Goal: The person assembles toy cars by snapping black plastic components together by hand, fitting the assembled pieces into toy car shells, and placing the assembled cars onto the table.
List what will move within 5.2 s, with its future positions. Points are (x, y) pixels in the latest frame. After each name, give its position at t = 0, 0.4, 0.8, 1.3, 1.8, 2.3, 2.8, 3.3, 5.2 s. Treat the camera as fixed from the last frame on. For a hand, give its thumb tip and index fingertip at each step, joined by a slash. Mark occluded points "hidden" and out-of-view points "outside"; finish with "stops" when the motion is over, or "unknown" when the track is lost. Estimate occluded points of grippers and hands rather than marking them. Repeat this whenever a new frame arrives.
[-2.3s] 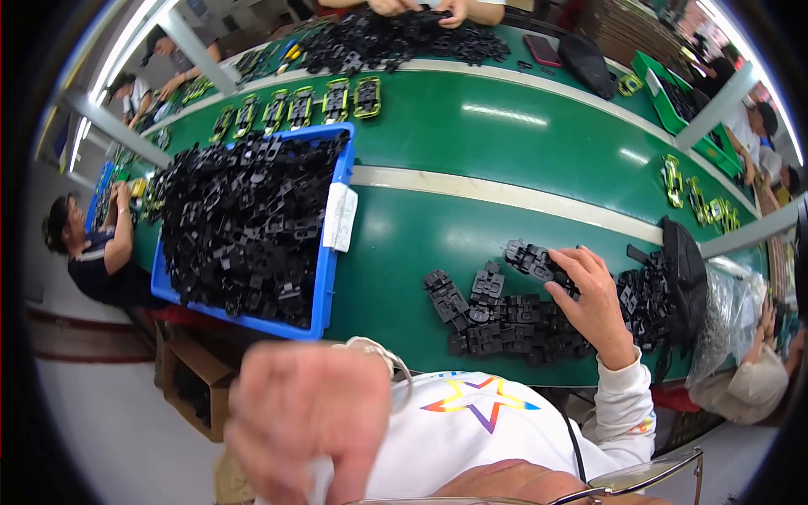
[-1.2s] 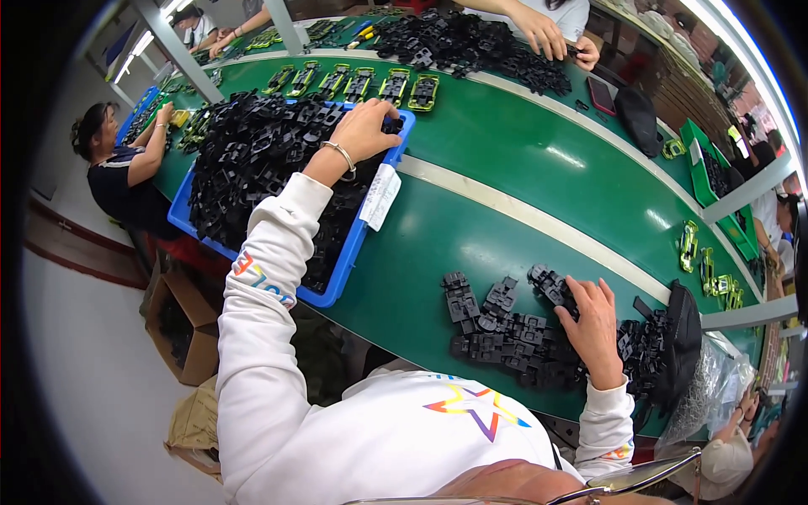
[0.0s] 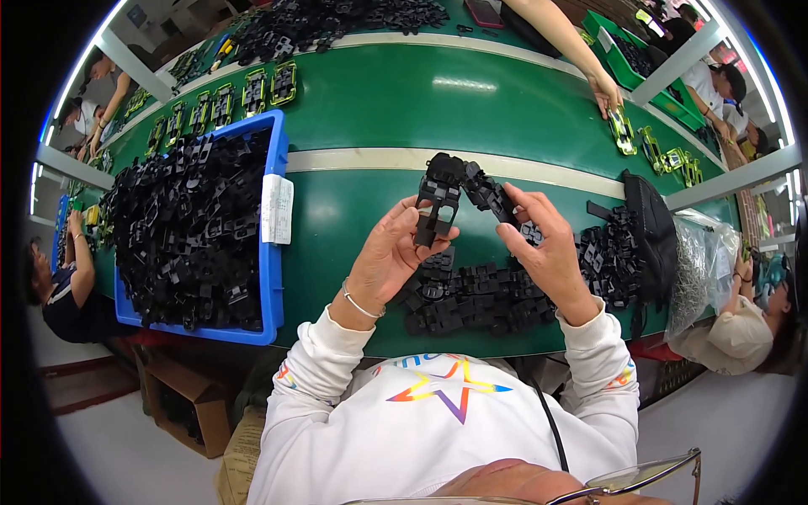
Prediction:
black plastic car chassis: (489, 194) (488, 216) (476, 230) stops
black plastic car chassis: (438, 199) (398, 226) (397, 221) (414, 213) (438, 210) (442, 206) (432, 212) (429, 210) (444, 221)
small black plastic clip: hidden hidden hidden hidden (588, 221) (529, 202) (458, 208) (447, 204) hidden
left hand: (404, 208)/(425, 202) (389, 241)/(403, 210) (393, 230)/(402, 202) (401, 208)/(424, 179) (412, 186)/(443, 175) (422, 204)/(426, 177) (423, 215)/(416, 182) (418, 208)/(422, 178) (465, 239)/(446, 191)
right hand: (503, 231)/(510, 188) (499, 239)/(506, 204) (493, 252)/(498, 220) (615, 254)/(616, 242) (593, 234)/(588, 219) (535, 203)/(525, 185) (468, 203)/(456, 190) (455, 215)/(456, 206) (484, 240)/(476, 223)

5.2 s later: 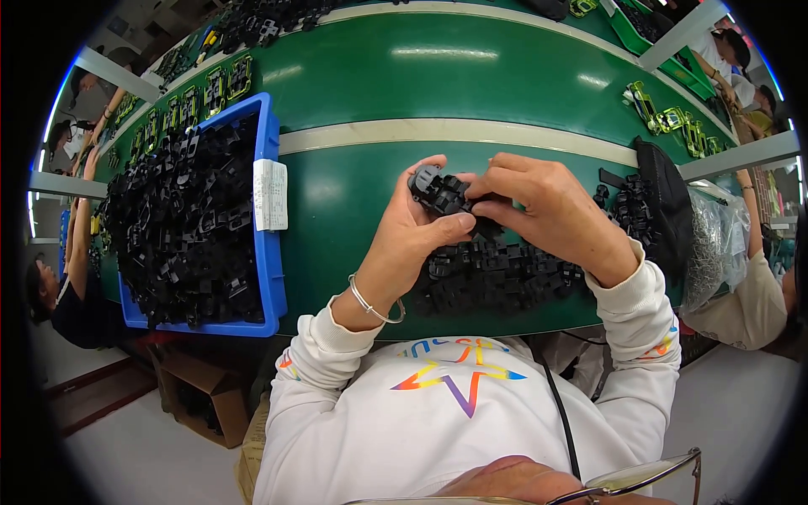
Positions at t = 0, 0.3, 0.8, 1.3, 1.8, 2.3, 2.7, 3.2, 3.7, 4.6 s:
black plastic car chassis: (446, 196) (446, 198) (444, 202) (452, 185) (545, 162) (541, 170) (541, 170) (541, 170) (536, 151) (390, 188)
metallic green toy car shell: (644, 107) (644, 107) (644, 107) (644, 107) (644, 107) (633, 97) (589, 75) (380, 170) (377, 197) (371, 191)
left hand: (470, 215)/(448, 163) (468, 223)/(439, 158) (461, 226)/(441, 164) (458, 198)/(435, 150) (485, 185)/(468, 145) (457, 181)/(456, 154) (464, 174)/(461, 148) (327, 169)/(381, 150) (351, 171)/(405, 156) (348, 184)/(392, 156)
right hand: (491, 216)/(481, 196) (484, 204)/(477, 183) (469, 215)/(462, 197) (472, 224)/(477, 170) (547, 183)/(558, 158) (624, 112)/(641, 96) (591, 91)/(597, 85) (554, 172)/(553, 126) (549, 175)/(548, 142) (404, 221)/(405, 169)

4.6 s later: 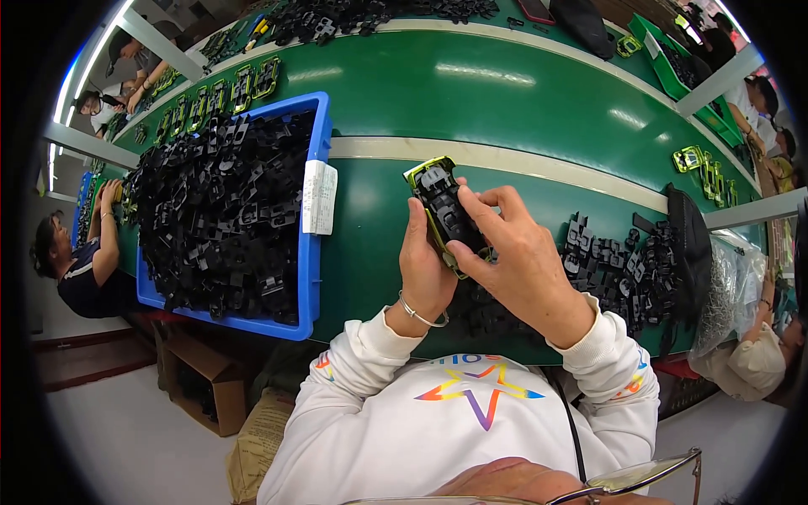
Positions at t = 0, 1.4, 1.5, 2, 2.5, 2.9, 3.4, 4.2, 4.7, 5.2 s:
black plastic car chassis: (448, 211) (449, 215) (453, 217) (469, 227) (477, 232) (472, 235) (466, 223) (473, 230) (456, 225) (442, 216)
metallic green toy car shell: (446, 216) (451, 229) (458, 231) (476, 237) (483, 242) (478, 247) (475, 234) (485, 242) (469, 237) (457, 224)
left hand: (407, 201)/(451, 179) (450, 219)/(460, 191) (453, 219)/(465, 193) (473, 227)/(472, 201) (483, 234)/(482, 207) (481, 237)/(478, 209) (470, 222)/(473, 189) (479, 229)/(478, 201) (425, 206)/(466, 201) (395, 209)/(447, 191)
right hand: (460, 246)/(468, 196) (477, 255)/(477, 212) (484, 239)/(487, 204) (475, 191)/(468, 193) (474, 192)/(472, 209) (464, 197)/(465, 210) (497, 180)/(476, 189) (486, 194)/(475, 203) (473, 229)/(465, 196) (465, 256)/(482, 190)

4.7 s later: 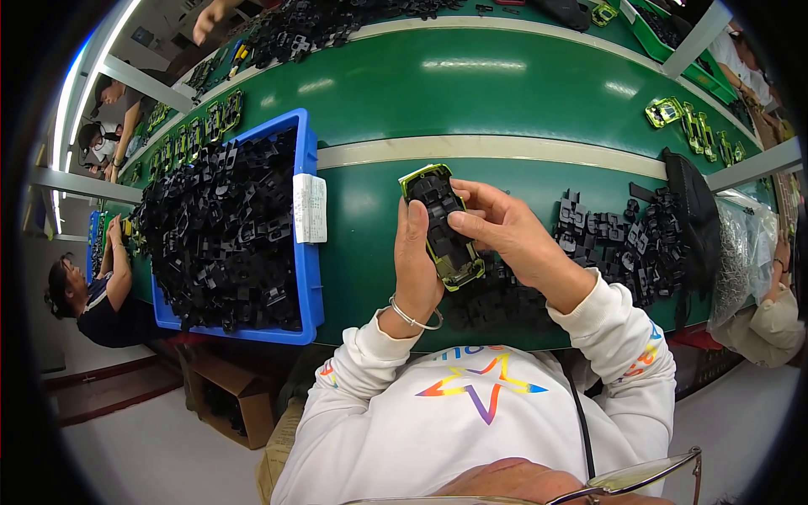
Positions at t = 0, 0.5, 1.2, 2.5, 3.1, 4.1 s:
black plastic car chassis: (439, 217) (422, 210) (424, 214) (471, 231) (444, 206) (445, 207)
metallic green toy car shell: (442, 227) (424, 216) (428, 222) (475, 241) (447, 214) (447, 220)
left hand: (405, 203)/(447, 192) (376, 210)/(426, 185) (387, 219)/(427, 195) (463, 231)/(446, 183) (401, 197)/(445, 170) (436, 219)/(432, 167)
right hand: (452, 218)/(446, 188) (447, 247)/(452, 179) (460, 262)/(440, 215) (457, 195)/(446, 187) (472, 246)/(453, 194) (487, 258)/(460, 212)

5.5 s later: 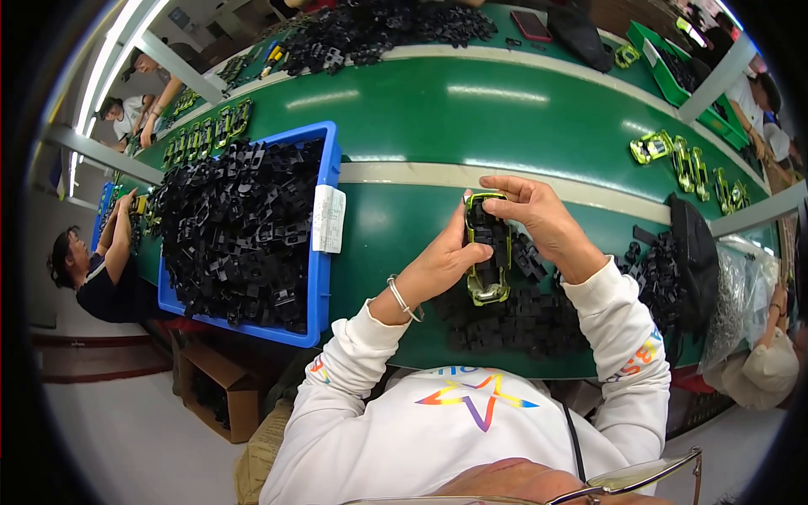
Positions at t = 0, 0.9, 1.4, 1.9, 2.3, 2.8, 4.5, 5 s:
black plastic car chassis: (528, 256) (528, 256) (528, 256) (521, 247) (467, 235) (444, 227) (451, 231) (477, 195)
black plastic car chassis: (487, 236) (379, 95) (369, 94) stops
metallic green toy car shell: (487, 247) (379, 98) (369, 96) stops
metallic green toy car shell: (651, 148) (653, 151) (580, 133) (436, 220) (430, 235) (434, 228) (450, 242) (485, 203)
left hand: (484, 247)/(483, 196) (372, 91)/(356, 90) (510, 145)/(504, 145) (389, 194)/(423, 184) (401, 213)/(435, 195) (404, 219)/(441, 202) (444, 228)/(453, 206) (491, 201)/(479, 166)
right hand: (485, 210)/(478, 192) (642, 152)/(663, 161) (579, 148)/(575, 135) (529, 271)/(536, 226) (480, 267)/(488, 215) (457, 259)/(464, 209) (473, 262)/(469, 221) (496, 200)/(492, 186)

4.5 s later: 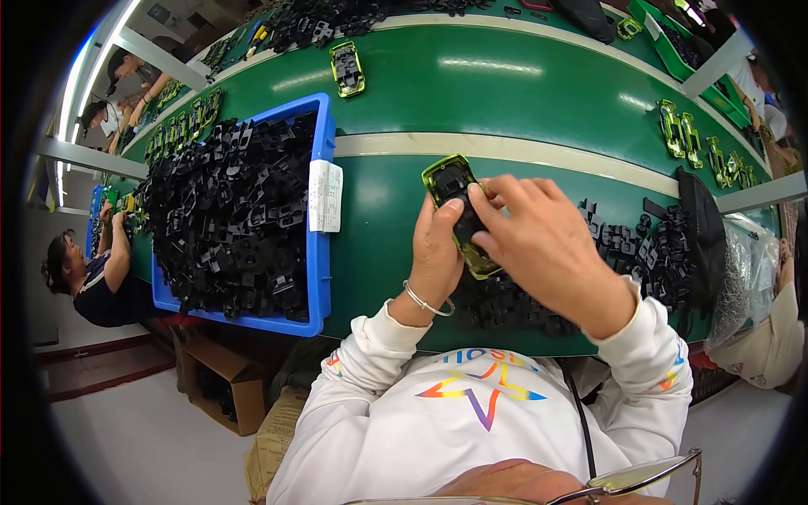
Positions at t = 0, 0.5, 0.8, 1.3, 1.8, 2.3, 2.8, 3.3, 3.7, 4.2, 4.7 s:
black plastic car chassis: (460, 205) (485, 165) (488, 121) (386, 62) (383, 55) (364, 62) stops
metallic green toy car shell: (462, 216) (491, 173) (493, 128) (388, 65) (384, 58) (364, 65) stops
metallic green toy car shell: (672, 129) (672, 129) (672, 129) (664, 119) (642, 113) (505, 162) (416, 199) (423, 199) (424, 201) (408, 191) (419, 183)
black plastic car chassis: (494, 259) (494, 259) (494, 259) (494, 259) (494, 259) (494, 259) (486, 264) (532, 227) (463, 172) (435, 177) (433, 178)
left hand: (451, 201)/(459, 177) (501, 170)/(485, 134) (497, 125)/(485, 102) (385, 62)/(363, 57) (382, 65)/(369, 51) (467, 134)/(482, 125) (381, 173)/(418, 160) (413, 170)/(442, 160) (416, 165)/(450, 149) (397, 173)/(436, 156) (398, 178)/(440, 154)
right hand: (486, 237)/(480, 192) (505, 169)/(498, 155) (527, 131)/(517, 128) (659, 126)/(673, 129) (633, 126)/(644, 119) (526, 185)/(533, 132) (516, 250)/(484, 237) (563, 237)/(543, 205) (485, 196)/(485, 154) (444, 205)/(451, 160) (453, 216)/(455, 167)

